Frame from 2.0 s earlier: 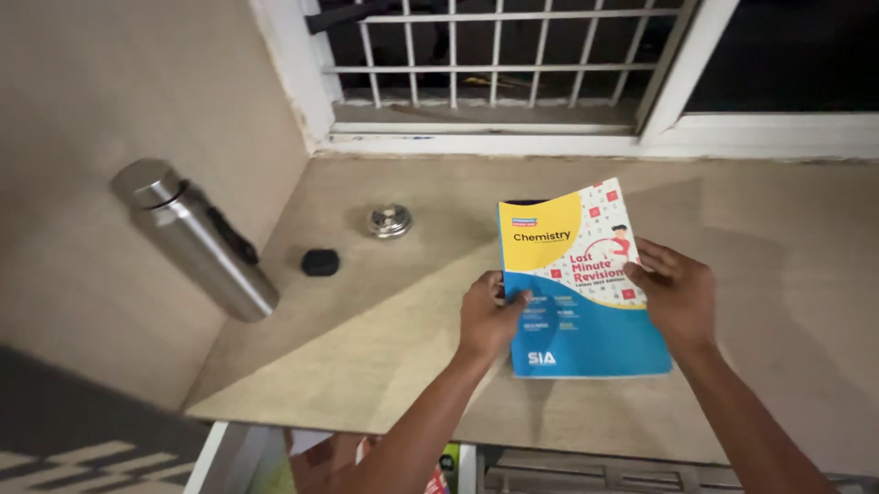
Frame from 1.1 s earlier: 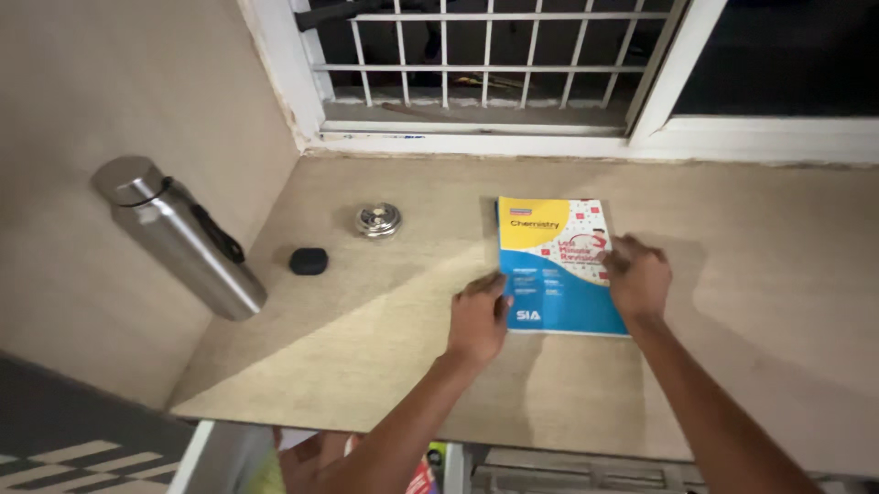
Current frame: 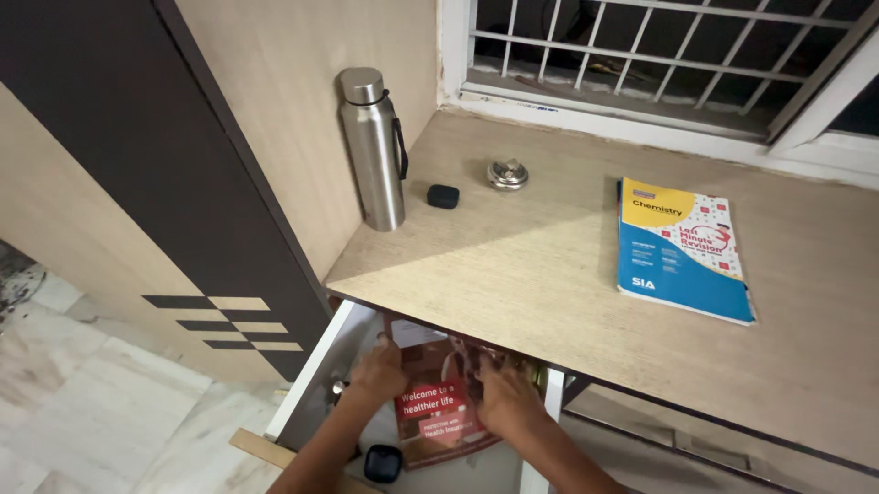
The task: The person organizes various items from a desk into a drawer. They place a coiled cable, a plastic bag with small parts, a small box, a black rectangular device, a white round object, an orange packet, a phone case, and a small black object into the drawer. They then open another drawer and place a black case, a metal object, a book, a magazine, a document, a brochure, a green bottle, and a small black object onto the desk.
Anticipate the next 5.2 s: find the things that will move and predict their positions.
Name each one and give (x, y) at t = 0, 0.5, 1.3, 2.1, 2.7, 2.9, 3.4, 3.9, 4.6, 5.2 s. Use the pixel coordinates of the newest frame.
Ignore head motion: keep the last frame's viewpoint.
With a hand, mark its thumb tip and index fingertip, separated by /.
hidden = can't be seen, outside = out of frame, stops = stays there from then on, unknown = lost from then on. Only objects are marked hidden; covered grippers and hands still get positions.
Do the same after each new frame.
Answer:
red health insurance magazine: (439, 391) (437, 381) (450, 439) (647, 285) (698, 229) (694, 230) (685, 233) (707, 249) (734, 247) (722, 247)
left hand: (400, 374)/(385, 337) (399, 364)/(391, 353) (368, 403)/(360, 358) (569, 299)/(547, 248) (638, 250)/(635, 221) (635, 249)/(637, 221) (628, 250)/(617, 221) (653, 266)/(634, 225) (662, 307)/(662, 287) (421, 360)/(420, 358)
right hand: (488, 404)/(489, 353) (482, 388)/(483, 357) (517, 439)/(505, 398) (707, 348)/(724, 301) (746, 267)/(759, 243) (741, 268)/(747, 249) (733, 272)/(748, 257) (706, 324)/(737, 274) (735, 317)/(774, 272) (472, 397)/(477, 370)

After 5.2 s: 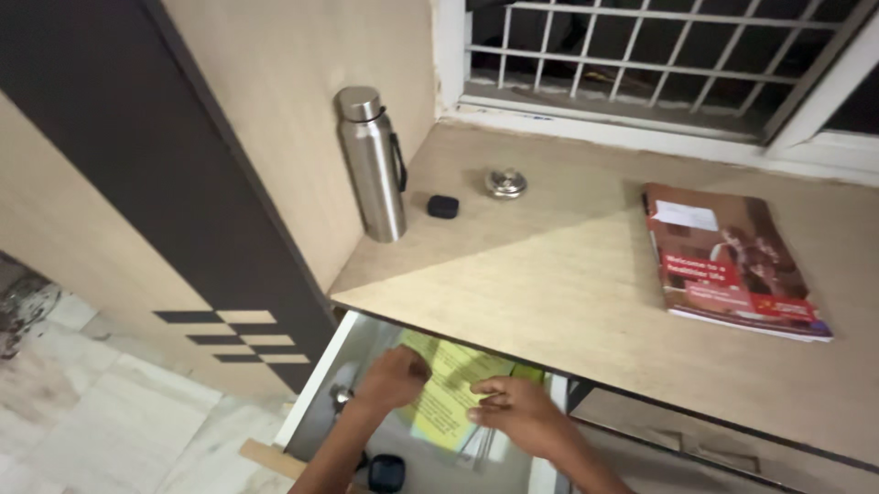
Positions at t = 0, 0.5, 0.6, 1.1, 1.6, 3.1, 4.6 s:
yellow printed sheet: (446, 391) (446, 386) (443, 391) (439, 399) (442, 404) (718, 260) (703, 259)
stack of white papers: (481, 442) (481, 442) (481, 442) (481, 442) (481, 442) (481, 442) (435, 390)
left hand: (426, 376)/(425, 374) (408, 365)/(399, 346) (403, 367)/(395, 344) (393, 366)/(388, 359) (394, 375)/(386, 363) (663, 292)/(657, 259) (409, 362)/(386, 329)
right hand: (475, 414)/(481, 386) (450, 406)/(490, 387) (455, 402)/(493, 388) (483, 402)/(521, 380) (487, 424)/(514, 406) (765, 279)/(789, 254) (442, 416)/(485, 391)

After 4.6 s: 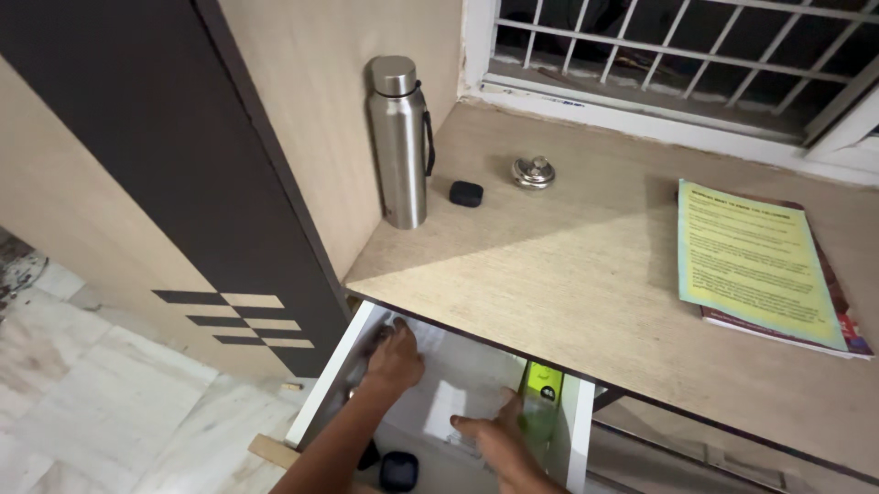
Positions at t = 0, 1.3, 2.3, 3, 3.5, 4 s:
stack of white papers: (450, 391) (440, 406) (486, 378) (666, 268) (679, 264) (679, 264)
green brochure: hidden hidden hidden (495, 417) (495, 417) (473, 415)
left hand: (419, 356)/(394, 321) (423, 380)/(400, 342) (412, 431)/(398, 333) (594, 243)/(582, 204) (429, 383)/(440, 382) (445, 365)/(440, 347)
right hand: (458, 419)/(501, 391) (473, 407)/(510, 388) (530, 435)/(556, 368) (730, 227)/(742, 210) (552, 367)/(529, 344) (471, 405)/(477, 378)

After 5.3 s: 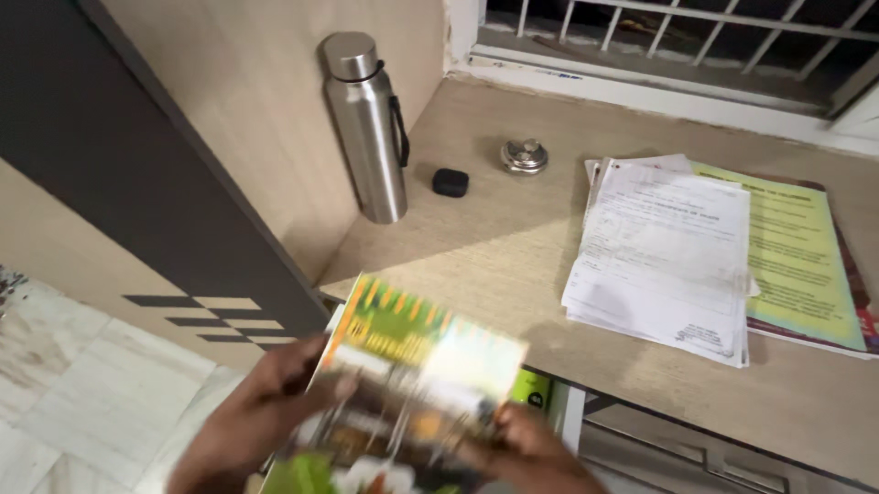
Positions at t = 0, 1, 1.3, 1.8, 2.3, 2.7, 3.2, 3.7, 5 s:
green brochure: (405, 405) (581, 240) stops
green spray can: (532, 391) (532, 391) (525, 419) (481, 421) (479, 380) (543, 150) (520, 145) (504, 147) (504, 147)
dark blue earbud case: (377, 475) (377, 475) (377, 475) (377, 475) (377, 475) (377, 475) (377, 475) hidden (545, 280)
left hand: (355, 381)/(374, 348) (497, 411)/(467, 413) (542, 414)/(528, 385) (471, 457)/(445, 392) (472, 412)/(453, 276) (492, 312)/(468, 250) (419, 398)/(420, 396) (392, 461)/(390, 459) (543, 326)/(501, 253)
right hand: (465, 441)/(462, 414) (564, 320)/(561, 310) (514, 398)/(502, 382) (512, 456)/(484, 413) (478, 438)/(495, 360) (508, 193)/(554, 149) (495, 179)/(534, 142) (492, 220)/(532, 179) (547, 286)/(543, 263)

